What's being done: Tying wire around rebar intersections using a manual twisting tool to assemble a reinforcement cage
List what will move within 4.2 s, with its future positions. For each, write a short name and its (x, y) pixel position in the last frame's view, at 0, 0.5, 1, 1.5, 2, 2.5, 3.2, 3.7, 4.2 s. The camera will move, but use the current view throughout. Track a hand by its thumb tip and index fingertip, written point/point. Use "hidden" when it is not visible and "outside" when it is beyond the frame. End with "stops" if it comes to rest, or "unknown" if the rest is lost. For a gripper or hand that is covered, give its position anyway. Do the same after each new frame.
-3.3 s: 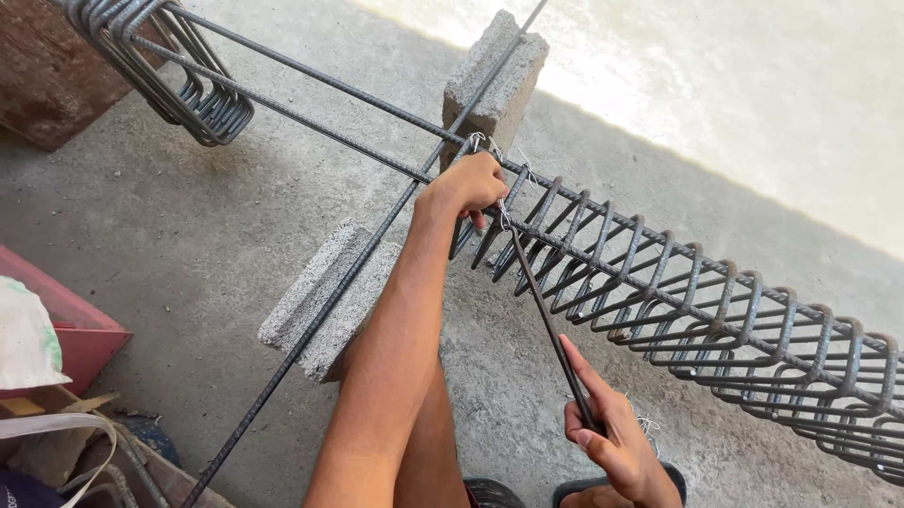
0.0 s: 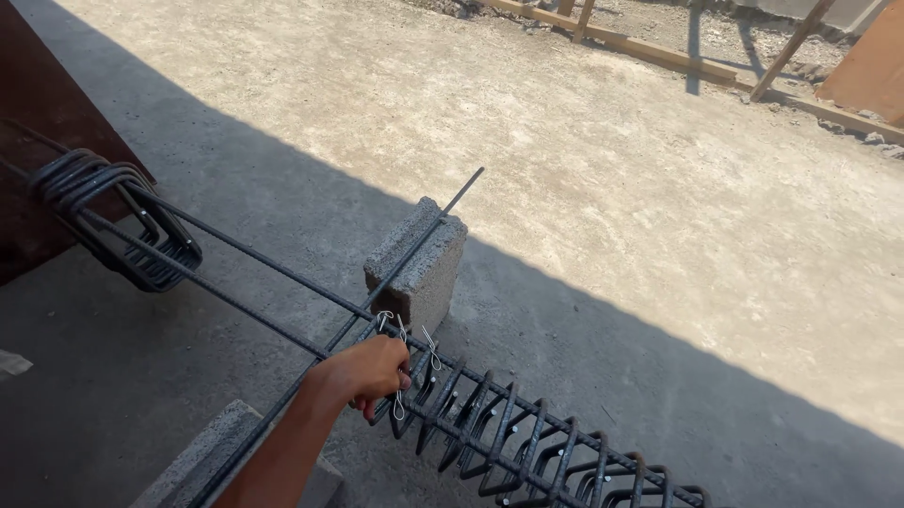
T-handled metal twisting hook: hidden hidden (506, 477) (473, 465) (464, 475) outside outside outside hidden
left hand: (395, 388)/(390, 399) (414, 359)/(410, 366) (427, 369)/(424, 373) (409, 363)/(412, 364) (419, 363)/(421, 365) (420, 368)/(423, 368) (418, 365)/(422, 364) (398, 316)/(401, 318) outside

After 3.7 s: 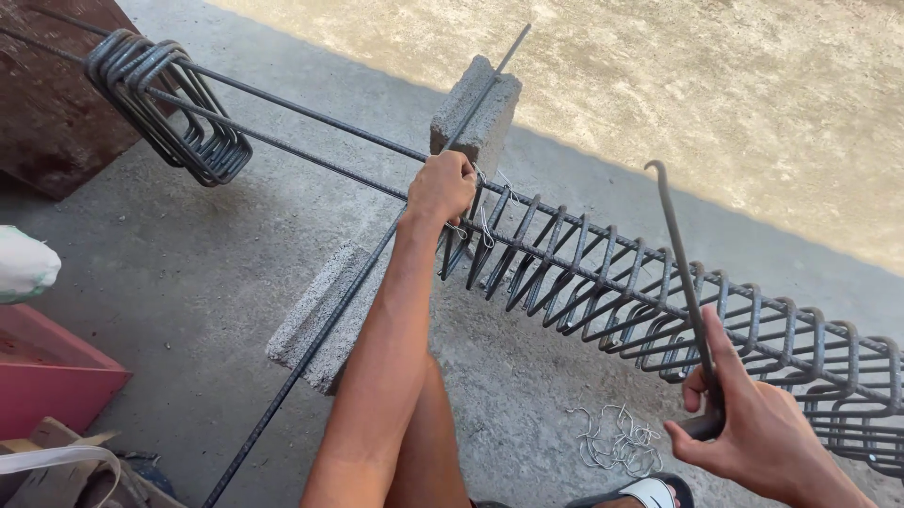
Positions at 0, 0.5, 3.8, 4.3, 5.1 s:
T-handled metal twisting hook: (692, 303) hidden hidden (815, 132) (637, 233)
left hand: (470, 179)/(471, 183) (575, 367)/(543, 363) unknown

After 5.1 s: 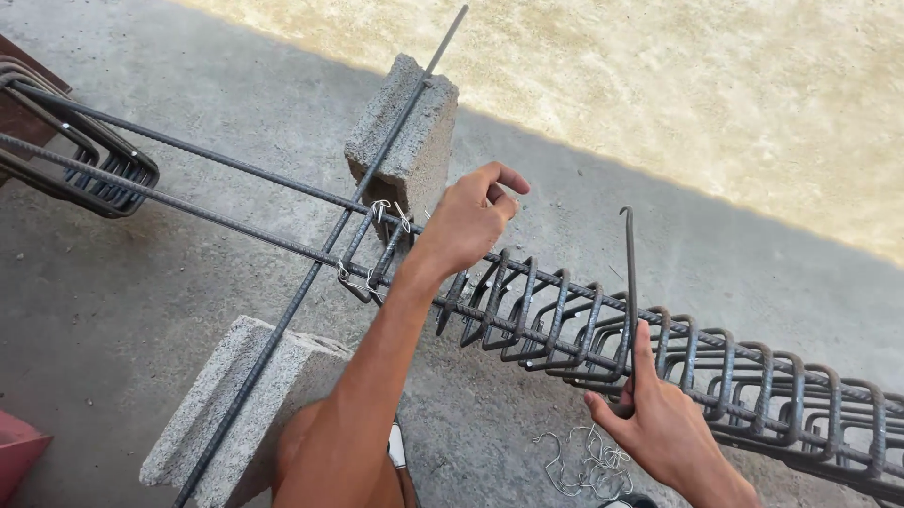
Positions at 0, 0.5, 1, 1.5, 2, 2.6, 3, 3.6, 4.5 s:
T-handled metal twisting hook: (631, 310) (640, 334) (656, 340) stops
folded silver tie wire: hidden (536, 202) (630, 330) (682, 382) (747, 408) (711, 422) (685, 451) (649, 455) (631, 452)
left hand: (509, 204)/(523, 197) (542, 210)/(552, 208) (643, 309)/(645, 323) (668, 365)/(678, 336) (729, 424)/(710, 422) (694, 434)/(681, 458) (655, 449)/(642, 463) (628, 458)/(603, 464) (589, 454)/(601, 466)
right hand: (589, 397)/(653, 325) (596, 409)/(655, 342) (596, 404)/(613, 370) (721, 399)/(695, 433) (828, 407)/(794, 476) (727, 417)/(732, 457) (710, 447)/(730, 507) (660, 458)/(687, 507) (644, 459)/(667, 502)

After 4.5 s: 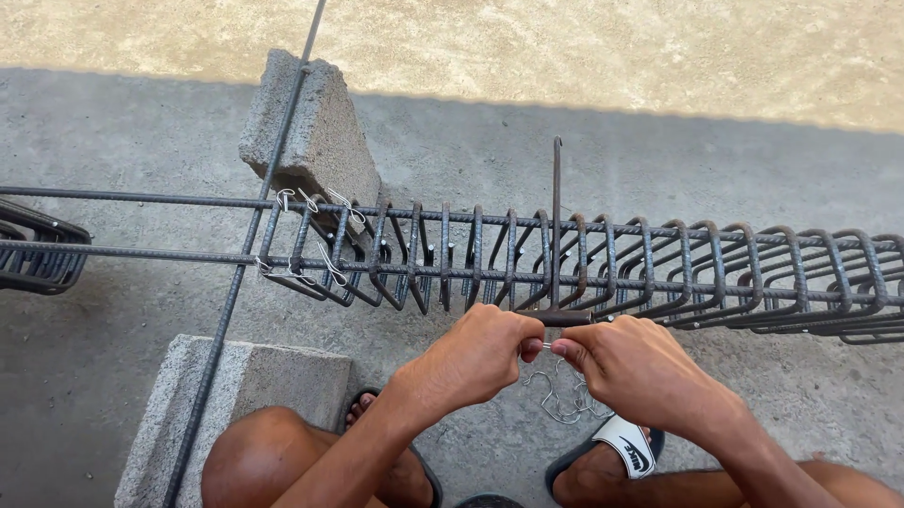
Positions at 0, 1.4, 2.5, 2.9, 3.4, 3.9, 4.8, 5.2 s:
T-handled metal twisting hook: (555, 236) (555, 236) (555, 236) (555, 236) (555, 236) (547, 239) (519, 265) (437, 284)
folded silver tie wire: (547, 344) (540, 359) (559, 355) (577, 349) (576, 317) (298, 126) (396, 152) (430, 167)
left hand: (509, 357)/(522, 364) (494, 362)/(510, 375) (507, 351)/(521, 357) (541, 351)/(539, 348) (551, 321)/(540, 323) (290, 148)/(303, 177) (392, 182)/(386, 196) (412, 218)/(420, 199)
right hand: (559, 346)/(589, 379) (571, 382)/(561, 371) (592, 380)/(603, 385) (591, 368)/(617, 381) (600, 320)/(622, 338) (560, 279)/(587, 252) (535, 340)/(546, 289) (430, 350)/(451, 311)

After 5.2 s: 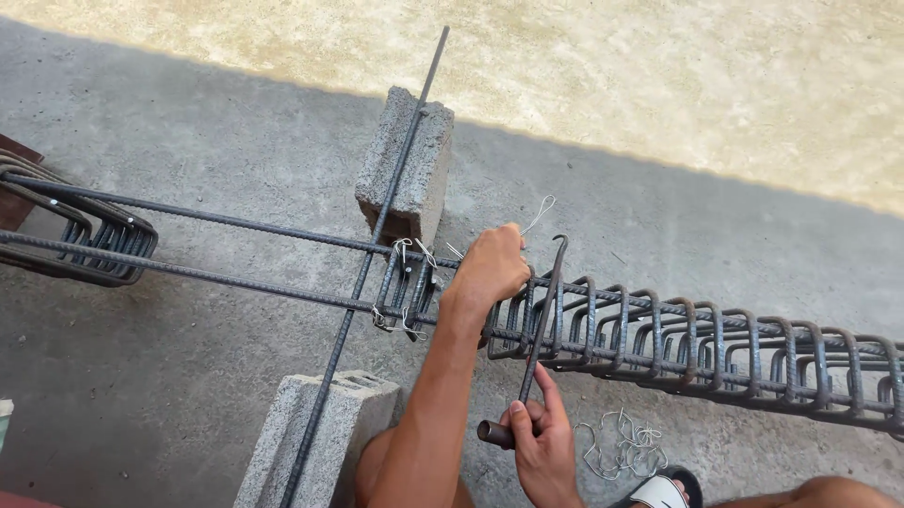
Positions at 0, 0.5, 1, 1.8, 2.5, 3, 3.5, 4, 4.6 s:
T-handled metal twisting hook: (538, 343) (531, 344) (536, 347) (571, 342) (546, 324) (642, 368) (628, 346) (624, 313) (598, 328)
folded silver tie wire: (537, 217) (536, 215) (521, 206) (484, 203) (461, 203) (483, 213) (519, 304) (503, 292) (485, 246)
left hand: (513, 267)/(518, 246) (521, 272)/(525, 255) (519, 258)/(506, 240) (489, 249)/(474, 235) (471, 250)/(454, 237) (484, 263)/(469, 256) (533, 345)/(524, 360) (497, 322)/(499, 360) (498, 278)/(482, 295)
right hand: (517, 406)/(537, 365) (512, 410)/(531, 367) (523, 410)/(537, 366) (558, 404)/(569, 360) (543, 382)/(550, 340) (641, 424)/(649, 382) (625, 402)/(631, 362) (613, 358)/(619, 317) (593, 380)/(596, 338)

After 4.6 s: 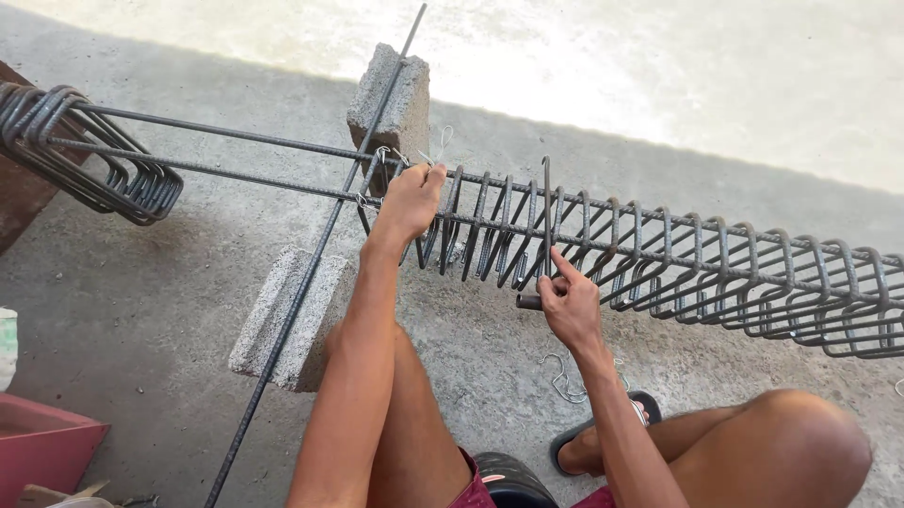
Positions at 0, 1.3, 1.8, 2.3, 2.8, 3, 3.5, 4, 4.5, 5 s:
T-handled metal twisting hook: (547, 237) (604, 232) (583, 244) (597, 246) (619, 240) (618, 241) (623, 188) stops
folded silver tie wire: (442, 150) (459, 173) (466, 180) (471, 184) (471, 194) (477, 199) (586, 134) (559, 163) (589, 160) (591, 176)
left hand: (451, 172)/(444, 199) (458, 194)/(445, 216) (468, 197)/(453, 219) (471, 200)/(454, 222) (465, 207)/(452, 228) (471, 213)/(468, 229) (588, 149)/(602, 148) (542, 108)/(566, 121) (587, 120)/(601, 137) (595, 143)/(603, 167)
right hand: (543, 283)/(547, 250) (594, 275)/(602, 242) (576, 290)/(588, 258) (590, 289)/(600, 256) (616, 284)/(625, 252) (634, 282)/(642, 253) (595, 196)/(577, 214) (567, 198)/(552, 210) (598, 160)/(570, 192) (596, 180)/(590, 221)

